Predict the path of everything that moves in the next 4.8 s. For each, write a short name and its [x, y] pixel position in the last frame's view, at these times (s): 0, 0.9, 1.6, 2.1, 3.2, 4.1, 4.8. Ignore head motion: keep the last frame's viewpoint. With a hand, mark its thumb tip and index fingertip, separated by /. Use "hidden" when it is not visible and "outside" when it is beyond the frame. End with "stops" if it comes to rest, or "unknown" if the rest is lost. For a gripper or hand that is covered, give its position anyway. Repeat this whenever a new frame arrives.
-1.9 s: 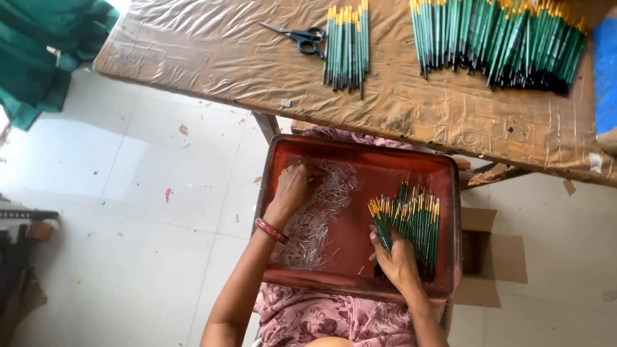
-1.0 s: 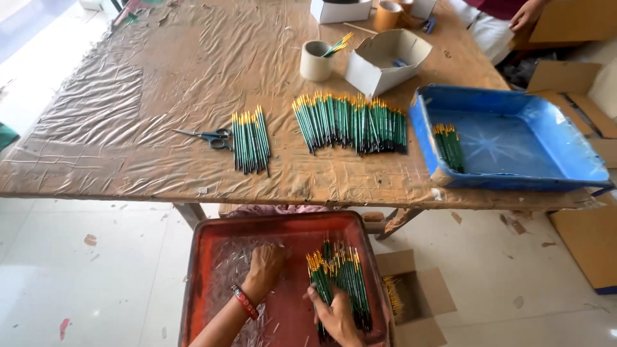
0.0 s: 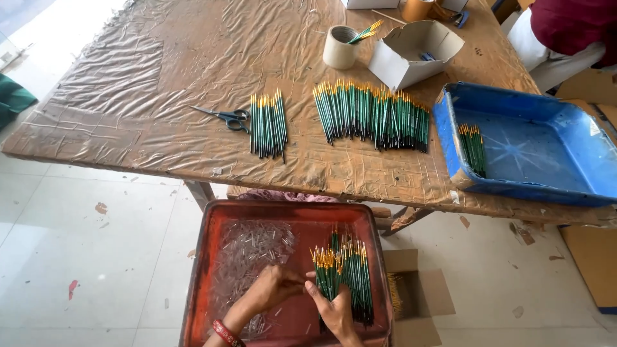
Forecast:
bunch of green paintbrushes: [328, 278] [351, 276] [329, 273] [348, 276] [347, 270] [358, 265] [316, 283]
left hand: [301, 285]/[305, 278] [298, 248]/[309, 249] [300, 246]/[303, 240] [300, 246]/[310, 243] [304, 244]/[309, 241] [272, 244]/[270, 242] [286, 247]/[287, 249]
right hand: [309, 283]/[310, 278] [326, 283]/[324, 283] [318, 276]/[317, 272] [323, 281]/[319, 276] [324, 274]/[320, 270] [342, 264]/[344, 256] [310, 296]/[304, 306]

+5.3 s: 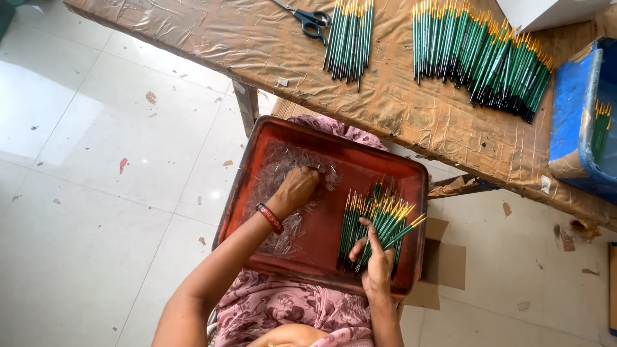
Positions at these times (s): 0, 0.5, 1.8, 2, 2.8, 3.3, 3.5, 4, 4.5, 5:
bunch of green paintbrushes: [385, 234] [395, 235] [397, 241] [398, 244] [385, 230] [398, 241] [396, 243] [396, 231] [395, 243] [379, 226]
left hand: [312, 183]/[308, 184] [352, 195]/[352, 193] [362, 196]/[369, 193] [363, 186]/[376, 186] [345, 196]/[344, 186] [362, 186]/[372, 187] [362, 186]/[371, 188] [351, 202]/[347, 194] [365, 191]/[376, 191] [356, 197]/[356, 189]
right hand: [372, 228]/[359, 224] [372, 232]/[368, 228] [368, 238]/[368, 233] [368, 240]/[369, 236] [367, 226]/[369, 218] [367, 239]/[369, 238] [366, 240]/[370, 237] [378, 226]/[378, 217] [370, 240]/[370, 237] [369, 227]/[372, 222]

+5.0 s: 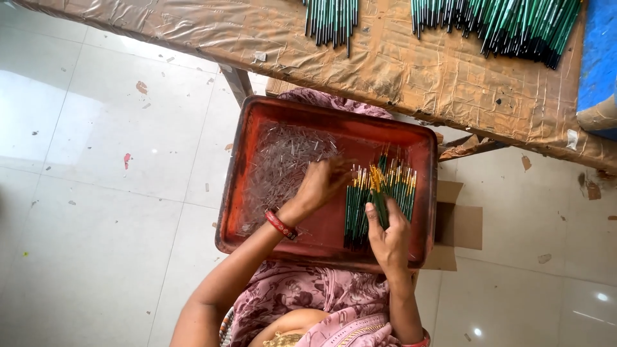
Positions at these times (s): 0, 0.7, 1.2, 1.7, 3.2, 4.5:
bunch of green paintbrushes: [380, 202] [398, 212] [386, 212] [424, 207] [398, 216] [399, 217]
left hand: [354, 174]/[354, 165] [358, 160]/[370, 157] [360, 171]/[354, 175] [309, 180]/[313, 174] [356, 163]/[366, 163] [359, 164]/[370, 165]
right hand: [369, 205]/[373, 198] [370, 219]/[369, 215] [366, 213]/[359, 208] [403, 205]/[408, 196] [372, 219]/[367, 219] [369, 222]/[367, 218]

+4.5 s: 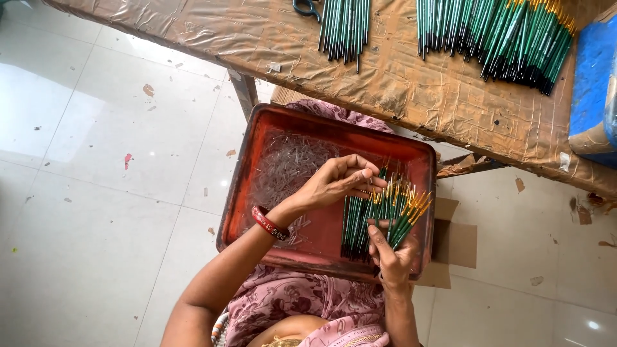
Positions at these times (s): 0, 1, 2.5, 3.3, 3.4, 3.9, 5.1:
bunch of green paintbrushes: [402, 225] [395, 220] [389, 214] [396, 224] [396, 224] [395, 216] [385, 217]
green paintbrush: hidden hidden hidden hidden hidden [344, 227] [329, 227]
left hand: [366, 171]/[376, 173] [366, 182]/[375, 175] [307, 175]/[304, 181] [367, 176]/[379, 176] [369, 181]/[378, 181] [360, 192]/[359, 183] [361, 193]/[363, 187]
right hand: [372, 229]/[370, 224] [376, 225]/[368, 220] [379, 219]/[374, 211] [375, 228]/[372, 223] [376, 227]/[372, 222] [383, 217]/[376, 208] [374, 220]/[367, 214]

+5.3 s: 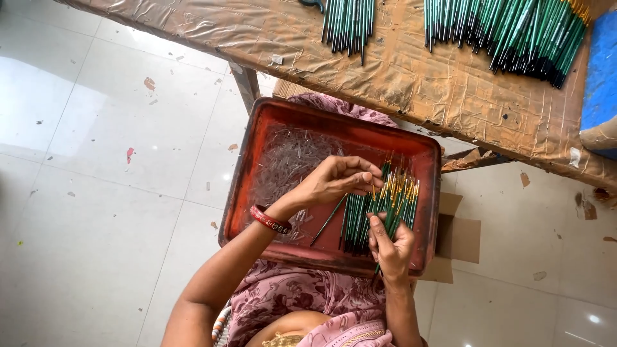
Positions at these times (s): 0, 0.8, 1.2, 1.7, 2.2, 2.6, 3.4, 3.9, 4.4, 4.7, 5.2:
bunch of green paintbrushes: [391, 218] [425, 205] [368, 216] [379, 211] [394, 208] [402, 224] [389, 212] [400, 224] [374, 213] [383, 211] [397, 226]
left hand: [367, 174]/[379, 174] [316, 150]/[314, 146] [326, 159]/[324, 164] [342, 166]/[339, 170] [331, 167]/[333, 169] [368, 180]/[379, 179] [361, 186]/[358, 176] [370, 172]/[382, 174] [365, 176]/[365, 169] [355, 185]/[356, 176] [372, 172]/[377, 177]
right hand: [374, 219]/[369, 218] [410, 208]/[403, 204] [364, 222]/[357, 217] [374, 219]/[365, 210] [392, 215]/[378, 206] [378, 225]/[373, 223] [380, 211]/[376, 201] [377, 224]/[367, 222] [369, 214]/[365, 204] [378, 214]/[368, 203] [376, 224]/[364, 217]

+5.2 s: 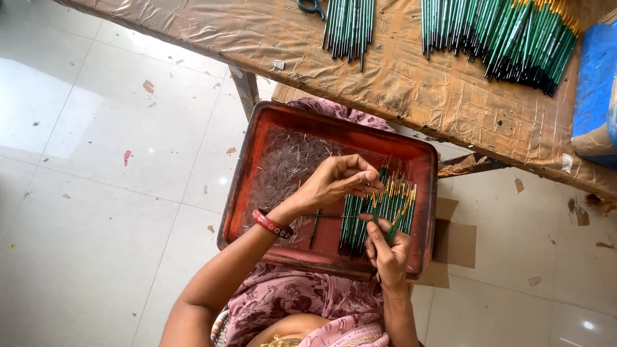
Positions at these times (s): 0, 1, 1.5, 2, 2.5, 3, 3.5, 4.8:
bunch of green paintbrushes: [393, 227] [355, 216] [374, 208] [384, 217] [385, 222] [381, 205] [375, 213] hidden
left hand: [369, 173]/[375, 177] [314, 174]/[311, 164] [319, 163]/[319, 163] [360, 176]/[371, 177] [366, 177]/[371, 179] [359, 188]/[360, 181] [364, 167]/[375, 166] [359, 213]/[359, 189]
right hand: [373, 224]/[361, 218] [357, 224]/[350, 211] [372, 218]/[361, 206] [372, 222]/[369, 218] [372, 222]/[366, 218] [380, 215]/[369, 208] [373, 223]/[363, 217] [376, 217]/[401, 196]

